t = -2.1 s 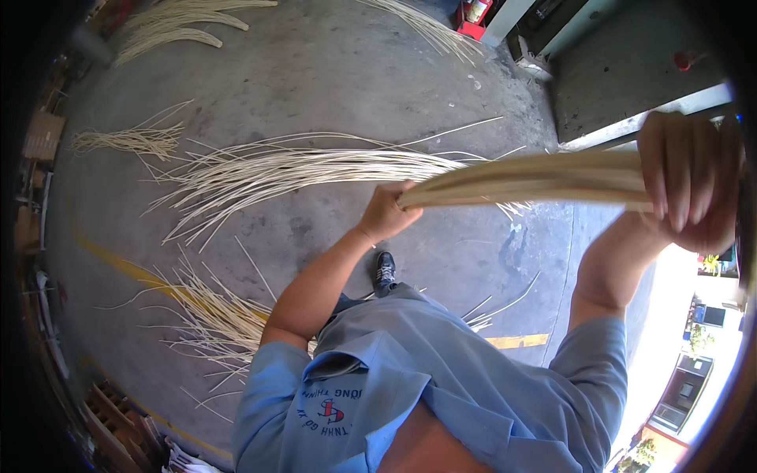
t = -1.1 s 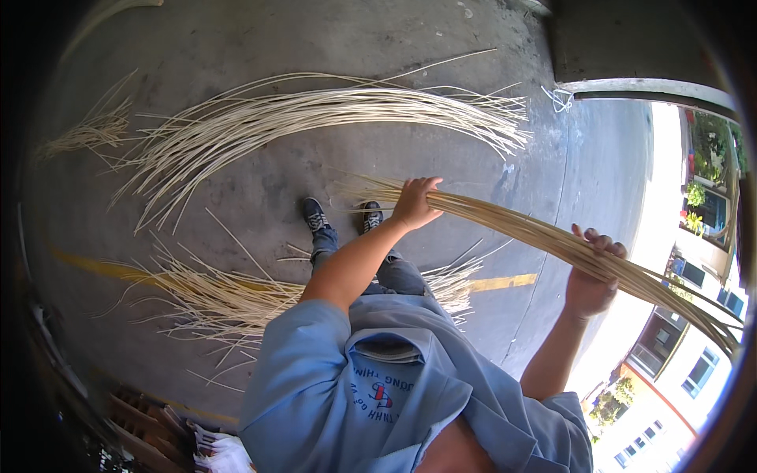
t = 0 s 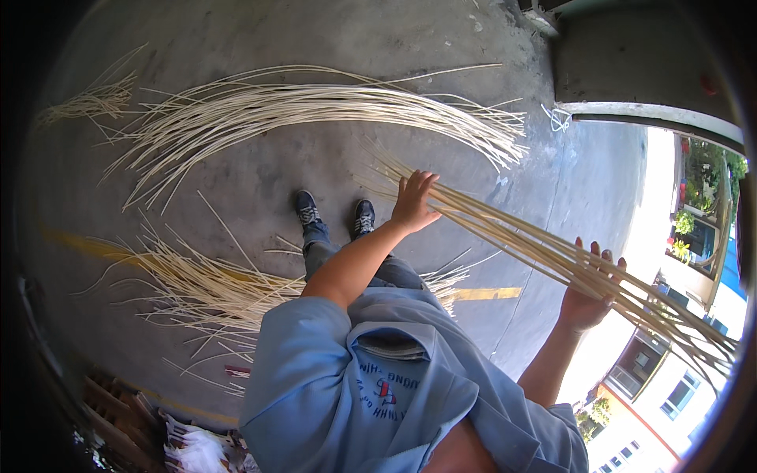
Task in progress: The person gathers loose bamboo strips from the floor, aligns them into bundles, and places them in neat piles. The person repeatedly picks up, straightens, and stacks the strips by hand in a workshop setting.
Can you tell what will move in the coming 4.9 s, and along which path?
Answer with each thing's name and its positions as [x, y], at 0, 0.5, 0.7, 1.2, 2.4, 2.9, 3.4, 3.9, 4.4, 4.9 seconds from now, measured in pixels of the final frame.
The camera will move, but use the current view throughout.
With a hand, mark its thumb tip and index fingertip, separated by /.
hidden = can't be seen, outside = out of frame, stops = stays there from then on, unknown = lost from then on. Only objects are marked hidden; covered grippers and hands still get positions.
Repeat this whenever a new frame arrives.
thin bundle of bamboo strips: [515, 236] [513, 227] [502, 216] [483, 211] [446, 207] [487, 186] [486, 194] [560, 183] [225, 17] [288, 133]
left hand: [440, 211]/[437, 176] [443, 217]/[431, 181] [379, 191]/[378, 189] [378, 181]/[378, 180] [342, 161]/[338, 159] [435, 188]/[435, 143] [434, 181]/[433, 172] [477, 181]/[471, 180] [461, 48]/[451, 66] [382, 94]/[389, 105]
right hand: [615, 296]/[623, 257] [633, 251]/[622, 259] [635, 241]/[621, 251] [643, 234]/[629, 247] [671, 237]/[665, 237] [661, 230]/[654, 230] [629, 216]/[626, 218] [693, 230]/[680, 170] [479, 131]/[480, 71] [472, 120]/[473, 117]

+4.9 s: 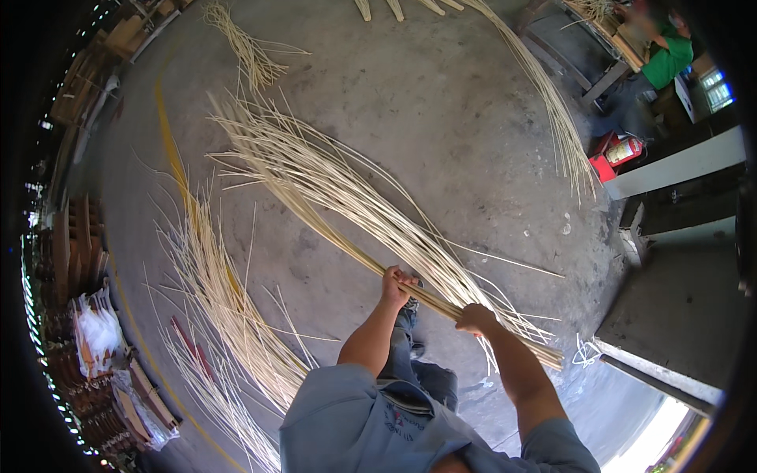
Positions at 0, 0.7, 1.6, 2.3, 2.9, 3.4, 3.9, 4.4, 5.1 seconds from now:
thin bundle of bamboo strips: [325, 231] [429, 288] [465, 294] hidden hidden hidden hidden hidden hidden
left hand: [396, 259]/[394, 273] [450, 285]/[439, 291] [435, 343]/[429, 343] [459, 345]/[454, 347] [511, 288]/[500, 287] [597, 263]/[592, 263] [619, 203]/[613, 201] [590, 293]/[585, 290] [511, 311]/[511, 305]
right hand: [456, 329]/[463, 326] [490, 326]/[488, 322] [496, 341]/[500, 329] [489, 372]/[488, 375] [497, 395]/[487, 396] [582, 370]/[576, 370] [549, 324]/[539, 324] [495, 258]/[485, 253] [480, 331]/[459, 335]

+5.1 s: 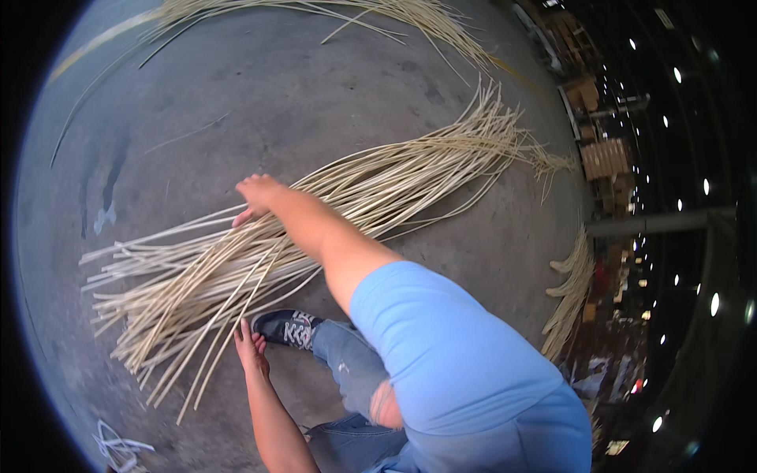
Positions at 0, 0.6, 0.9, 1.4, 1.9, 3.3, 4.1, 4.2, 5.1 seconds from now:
thick bundle of long bamboo strips: [349, 195] [380, 222] [401, 256] [389, 261] [389, 269] [383, 252] [355, 277] [349, 282] [334, 293]
left hand: [240, 316]/[240, 323] [209, 297]/[215, 286] [227, 346]/[229, 326] [232, 377]/[232, 335] [207, 382]/[211, 354] [250, 348]/[250, 329] [233, 374]/[232, 343] [233, 375]/[231, 344] [242, 360]/[237, 344]
right hand: [232, 231]/[239, 190] [275, 303]/[265, 273] [288, 333]/[284, 319] [285, 337]/[276, 319] [270, 377]/[249, 360] [297, 335]/[277, 314] [288, 327]/[277, 309] [278, 335]/[266, 318] [245, 334]/[246, 330]

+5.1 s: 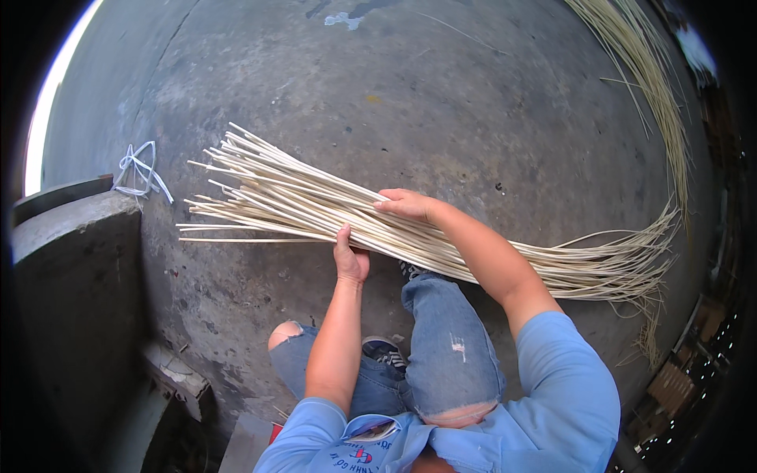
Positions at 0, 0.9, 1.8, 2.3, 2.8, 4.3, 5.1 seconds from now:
thick bundle of long bamboo strips: [461, 257] [457, 259] [458, 264] [453, 256] [460, 258] [292, 437] [209, 393]
left hand: [345, 222]/[350, 209] [342, 223]/[347, 211] [351, 223]/[339, 221] [346, 248]/[337, 234] [350, 226]/[340, 221] [187, 361]/[200, 346] [166, 333]/[178, 329]
right hand: [372, 207]/[372, 207] [366, 228]/[366, 194] [362, 235]/[366, 215] [361, 202]/[366, 216] [366, 202]/[371, 221] [216, 388]/[241, 370] [172, 356]/[197, 350]

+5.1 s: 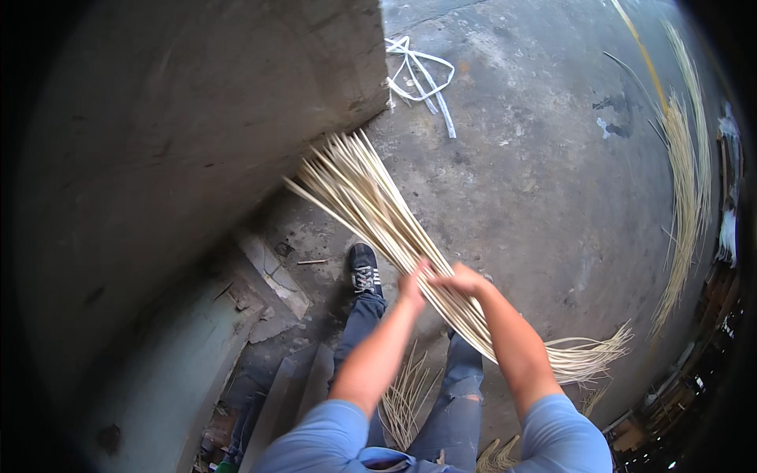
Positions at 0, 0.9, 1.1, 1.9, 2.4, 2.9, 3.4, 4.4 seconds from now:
thick bundle of long bamboo strips: [479, 329] [444, 308] [434, 304] [425, 290] [463, 317] [429, 266] [539, 355] [558, 451]
left hand: [425, 257]/[426, 255] [374, 216]/[387, 218] [377, 229]/[381, 225] [366, 202]/[374, 202] [413, 245]/[417, 245] [362, 181]/[369, 182] [398, 217]/[405, 222] [573, 330]/[561, 320]
right hand: [427, 283]/[438, 282] [383, 240]/[393, 248] [381, 246]/[393, 250] [369, 216]/[381, 233] [414, 258]/[426, 267] [359, 202]/[374, 210] [405, 259]/[416, 247] [543, 356]/[547, 342]

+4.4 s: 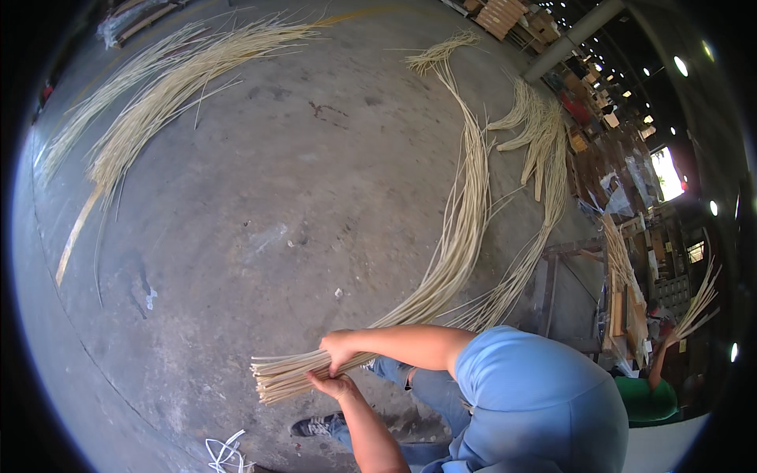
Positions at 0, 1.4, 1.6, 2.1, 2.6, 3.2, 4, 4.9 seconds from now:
thick bundle of long bamboo strips: [432, 296] [317, 334] [317, 342] [310, 346] [302, 360] [299, 347] [339, 268] [339, 268]
left hand: [296, 373]/[302, 356] [252, 455]/[256, 441] [252, 465]/[255, 449] [255, 462]/[259, 449] [258, 443]/[260, 432] [255, 437]/[276, 440] [272, 336]/[268, 343] [315, 16]/[310, 23]
right hand: [334, 378]/[326, 360] [277, 448]/[271, 436] [277, 457]/[271, 445] [276, 456]/[261, 443] [271, 438]/[262, 427] [256, 417]/[242, 401] [502, 319]/[500, 331] [402, 184]/[397, 202]

